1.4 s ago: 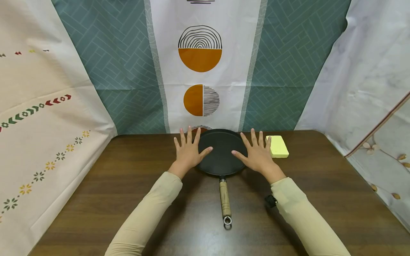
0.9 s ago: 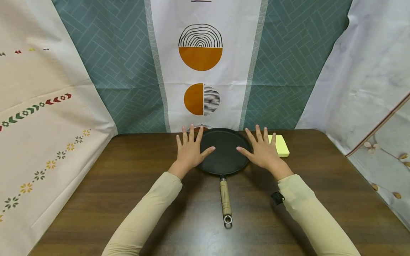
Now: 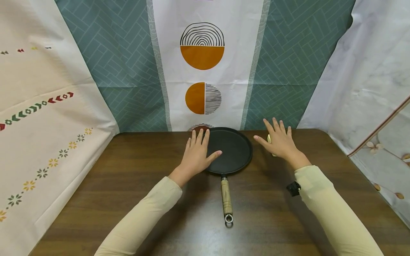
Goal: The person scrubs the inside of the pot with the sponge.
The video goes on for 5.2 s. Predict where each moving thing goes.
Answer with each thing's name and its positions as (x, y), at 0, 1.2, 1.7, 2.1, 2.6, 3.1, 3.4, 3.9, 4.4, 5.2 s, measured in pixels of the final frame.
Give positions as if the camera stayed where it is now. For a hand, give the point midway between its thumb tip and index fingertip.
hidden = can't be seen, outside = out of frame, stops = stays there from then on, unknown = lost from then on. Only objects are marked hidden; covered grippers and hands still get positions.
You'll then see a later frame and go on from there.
yellow sponge: (277, 145) (277, 145) (277, 145) (278, 145) (277, 145) (277, 145) (277, 145) (274, 143) (265, 140) (243, 140)
left hand: (213, 140) (217, 161) (218, 173) (220, 183) (222, 191) (223, 195) stops
right hand: (259, 128) (272, 129) (272, 134) (272, 139) (272, 141) (272, 142) (273, 142) (270, 139) (262, 137) (240, 137)

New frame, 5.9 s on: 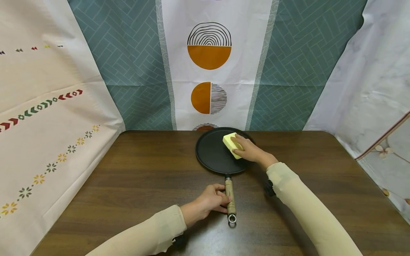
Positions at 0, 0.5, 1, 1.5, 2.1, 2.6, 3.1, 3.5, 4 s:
yellow sponge: (234, 146) (232, 151) (231, 153) (232, 155) (231, 157) (227, 159) (220, 160) (215, 159) (210, 155)
right hand: (230, 144) (227, 151) (227, 153) (228, 155) (227, 159) (223, 162) (216, 164) (211, 162) (206, 157)

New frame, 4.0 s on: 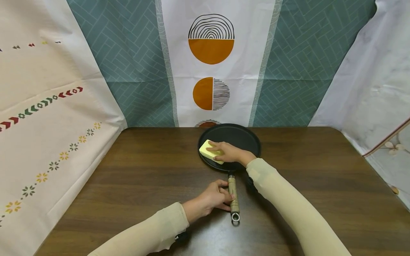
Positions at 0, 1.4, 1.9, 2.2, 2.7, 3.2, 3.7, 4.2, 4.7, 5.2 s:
yellow sponge: (213, 152) (213, 139) (217, 136) (222, 134) (228, 134) (233, 134) (238, 135) (242, 137) (245, 139) (246, 142)
right hand: (208, 154) (209, 139) (211, 136) (217, 134) (223, 132) (228, 132) (234, 133) (238, 135) (240, 137) (240, 141)

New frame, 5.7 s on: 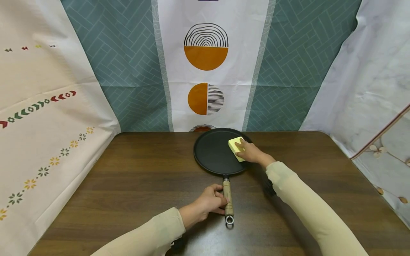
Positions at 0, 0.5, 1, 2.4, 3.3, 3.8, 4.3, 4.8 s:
yellow sponge: (240, 149) (238, 152) (236, 154) (222, 147) (220, 153) (220, 155) (224, 147) (243, 141)
right hand: (234, 147) (233, 151) (230, 153) (216, 146) (215, 154) (215, 158) (220, 148) (238, 139)

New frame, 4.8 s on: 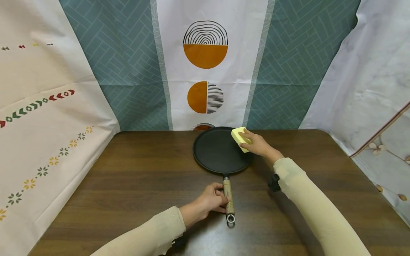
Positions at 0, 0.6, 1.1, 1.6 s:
yellow sponge: (243, 139) (265, 142) (270, 146) (271, 146)
right hand: (238, 138) (260, 139) (266, 143) (265, 143)

